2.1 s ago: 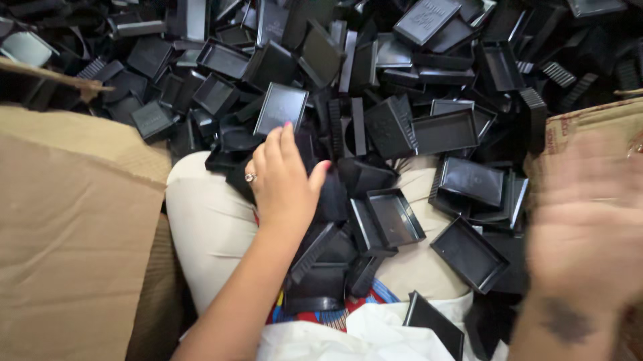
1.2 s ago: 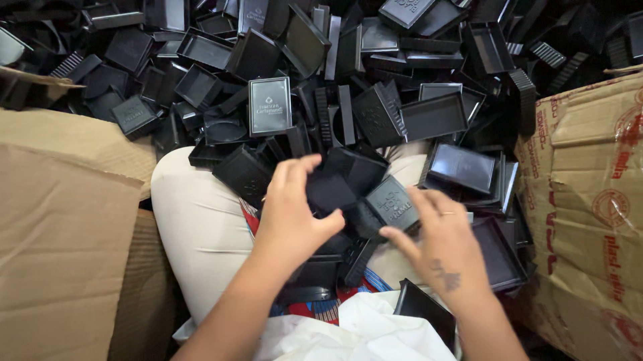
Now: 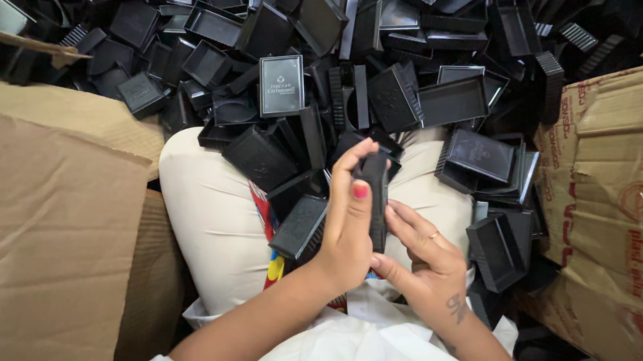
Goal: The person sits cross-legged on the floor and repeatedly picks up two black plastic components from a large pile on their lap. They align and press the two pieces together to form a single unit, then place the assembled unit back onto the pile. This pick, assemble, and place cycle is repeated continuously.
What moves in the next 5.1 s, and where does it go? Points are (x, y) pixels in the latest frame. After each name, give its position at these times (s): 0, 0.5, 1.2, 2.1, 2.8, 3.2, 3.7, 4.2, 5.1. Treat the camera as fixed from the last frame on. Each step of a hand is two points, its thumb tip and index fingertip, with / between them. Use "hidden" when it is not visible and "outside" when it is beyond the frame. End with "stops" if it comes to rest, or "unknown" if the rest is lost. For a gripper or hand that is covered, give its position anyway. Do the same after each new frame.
black ribbed case half: (377, 201) (397, 161) (424, 108) (424, 108) (424, 108) (426, 110) (364, 172) (558, 232) hidden
black notched case half: (313, 135) (315, 128) (335, 178) (375, 186) (383, 245) (368, 220) (359, 238) (603, 238) hidden
black ribbed case half: hidden (373, 201) (367, 214) (394, 192) (393, 244) (377, 219) (369, 235) (606, 247) hidden
black ribbed case half: hidden hidden hidden hidden hidden hidden hidden (341, 232) (372, 201)
glossy black case lid: (480, 154) (480, 154) (480, 154) (480, 154) (480, 154) (480, 154) (480, 154) (480, 154) (416, 227)
left hand: (360, 185)/(370, 143) (341, 152)/(306, 94) (342, 168)/(337, 140) (385, 234)/(376, 156) (416, 294)/(418, 232) (382, 257)/(384, 211) (355, 200)/(365, 184) (426, 288)/(424, 215) (405, 227)/(399, 187)
right hand: (372, 264)/(386, 216) (544, 171)/(605, 146) (360, 217)/(352, 198) (387, 246)/(408, 182) (392, 204)/(398, 212) (418, 111)/(460, 83) (389, 175)/(375, 138) (518, 232)/(562, 177) (412, 266)/(418, 192)

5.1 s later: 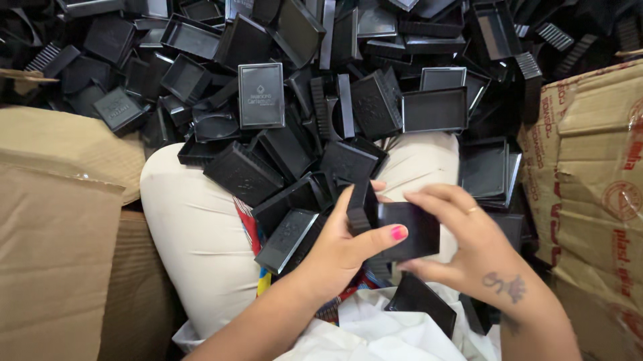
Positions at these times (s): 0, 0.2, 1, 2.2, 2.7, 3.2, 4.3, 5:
black ribbed case half: (362, 209) (364, 209) (391, 263) hidden hidden hidden hidden hidden
glossy black case lid: (407, 231) (404, 218) (408, 263) hidden hidden hidden hidden hidden
glossy black case lid: (422, 301) (422, 301) hidden (427, 324) (425, 288) (424, 235) (412, 229) (582, 269)
black ribbed case half: (507, 229) (507, 229) (507, 229) (492, 301) (522, 279) (473, 235) (435, 228) (589, 274)
left hand: (395, 234)/(388, 192) (400, 257)/(386, 181) (406, 328)/(404, 223) (401, 348)/(420, 277) (409, 323)/(418, 250) (419, 271)/(422, 222) (416, 265)/(417, 207) (424, 315)/(425, 255)
right hand: (404, 271)/(407, 197) (407, 258)/(422, 194) (391, 296)/(405, 224) (468, 329)/(468, 250) (518, 306)/(548, 248) (488, 248)/(489, 212) (433, 241)/(447, 182) (559, 251)/(558, 244)

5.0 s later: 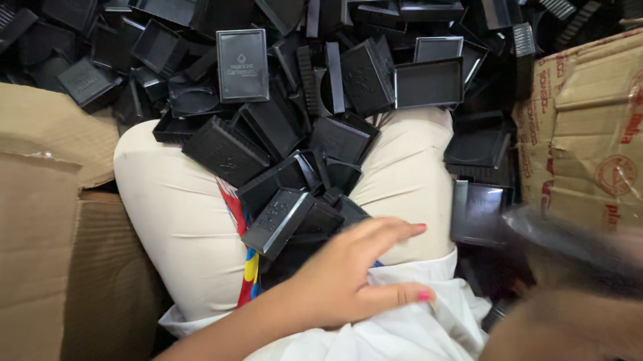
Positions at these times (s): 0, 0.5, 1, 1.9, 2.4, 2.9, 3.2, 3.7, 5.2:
black ribbed case half: (477, 140) (475, 145) (351, 195) (378, 208) (378, 202) (386, 216) (385, 213) (581, 171) hidden
black notched case half: hidden (477, 159) (371, 206) (416, 176) (394, 198) (411, 217) (403, 211) (591, 174) hidden
black ribbed case half: (278, 223) (278, 223) (278, 223) (278, 223) (278, 223) (278, 223) (278, 223) hidden (269, 197)
black plastic case half: hidden hidden hidden hidden hidden hidden hidden (345, 229) (367, 198)
left hand: (414, 293)/(416, 234) (386, 229)/(381, 202) (374, 209)/(364, 167) (400, 226)/(383, 188) (386, 237)/(369, 163) (395, 263)/(380, 174) (394, 275)/(386, 177) (348, 220)/(314, 173) (281, 193)/(252, 128)
right hand: (549, 228)/(549, 222) (468, 154)/(507, 121) (370, 239)/(370, 186) (402, 216)/(427, 157) (399, 244)/(405, 172) (374, 265)/(397, 192) (366, 257)/(397, 191) (481, 218)/(508, 166) (372, 201)/(382, 193)

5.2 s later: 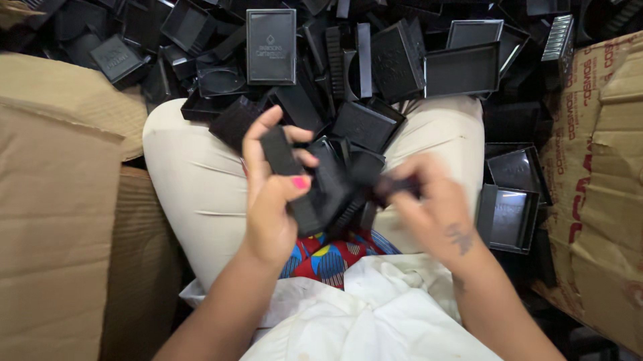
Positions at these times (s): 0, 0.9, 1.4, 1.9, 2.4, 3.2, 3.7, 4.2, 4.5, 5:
black ribbed case half: (291, 180) (377, 211) hidden hidden hidden hidden hidden hidden hidden hidden
black plastic case half: (387, 188) (393, 211) hidden hidden hidden hidden hidden hidden hidden hidden
black ribbed case half: (332, 180) (332, 180) (341, 191) (324, 180) (373, 209) (373, 209) (385, 223) hidden hidden hidden
black plastic case half: hidden hidden (372, 204) (384, 195) (404, 225) (406, 227) (403, 228) hidden hidden hidden
black ribbed case half: (474, 34) (474, 34) (474, 34) (474, 34) (474, 34) (474, 34) (474, 34) (474, 34) (474, 34) (457, 138)
left hand: (302, 177)/(276, 111) (402, 279)/(379, 152) (350, 201)/(318, 167) (330, 205)/(313, 166) (375, 223)/(369, 198) (381, 272)/(369, 154) (388, 283)/(373, 154) (405, 241)/(370, 139) (366, 217)/(330, 159) (370, 134)/(352, 73)
right hand: (391, 191)/(402, 184) (389, 269)/(395, 187) (401, 214)/(411, 164) (383, 237)/(404, 164) (366, 275)/(438, 160) (381, 295)/(410, 176) (369, 275)/(404, 177) (494, 199)/(550, 111) (433, 123)/(466, 46) (453, 140)/(468, 124)

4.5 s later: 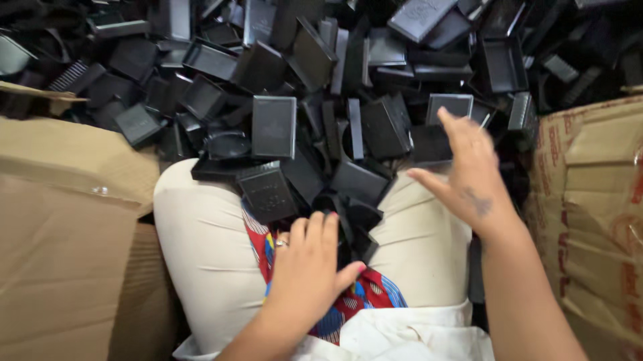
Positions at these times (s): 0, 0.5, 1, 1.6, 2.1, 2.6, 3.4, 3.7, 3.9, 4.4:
black ribbed case half: (450, 108) (442, 193) (417, 193) (421, 180) (426, 200) (405, 243) outside hidden hidden hidden
black notched case half: (353, 128) (353, 128) (353, 138) (389, 151) (380, 185) (387, 241) outside hidden hidden hidden
black plastic case tray: (430, 145) (430, 145) (430, 145) (430, 145) (430, 145) (430, 145) (430, 145) (430, 128) (430, 123) (428, 211)
black ribbed case half: (360, 183) (360, 183) (360, 183) (360, 183) (360, 183) (360, 183) (360, 183) (360, 183) (349, 180) (402, 235)
left hand: (362, 268)/(327, 210) (364, 187)/(346, 134) (367, 187)/(347, 127) (396, 183)/(383, 125) (379, 217)/(362, 140) (376, 277)/(391, 204) (379, 188)/(357, 146) (340, 166)/(338, 143) (346, 187)/(335, 163) (396, 264)/(402, 193)
right hand: (422, 176)/(445, 112) (442, 192)/(454, 178) (404, 224)/(433, 173) (394, 210)/(418, 168) (399, 242)/(424, 182) (388, 277)/(401, 211) (573, 224)/(571, 183) (425, 158)/(441, 99) (422, 155)/(441, 98) (450, 215)/(422, 189)

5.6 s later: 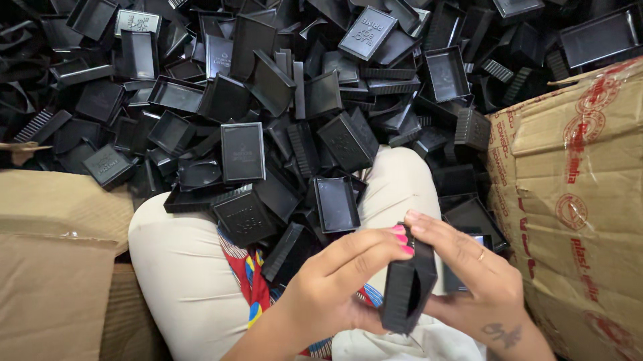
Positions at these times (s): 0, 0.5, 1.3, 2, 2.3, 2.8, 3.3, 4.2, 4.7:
black plastic case tray: (422, 281) (441, 292) (425, 244) hidden hidden hidden hidden hidden hidden
black ribbed case half: (400, 283) (411, 289) (424, 228) hidden hidden hidden hidden hidden hidden
black embossed case half: (348, 140) (348, 140) (348, 140) (348, 142) (292, 198) (308, 226) (338, 223) (352, 291) (360, 297)
black plastic case tray: (336, 204) (336, 204) (336, 204) (337, 202) (339, 194) (323, 195) (365, 215) (371, 292) (368, 301)
left hand: (400, 319)/(399, 250) (404, 313)/(410, 252) (386, 252)/(390, 216) (342, 218)/(309, 186) (304, 199)/(287, 176) (334, 225)/(322, 199) (353, 268)/(330, 194) outside/(359, 219) outside/(362, 223)
right hand: (399, 280)/(416, 222) (419, 287)/(433, 223) (438, 249)/(447, 208) (360, 154)/(370, 133) (343, 215)/(362, 184) (351, 219)/(359, 207) (362, 264)/(381, 193) (361, 325)/(387, 268) (370, 326)/(377, 294)

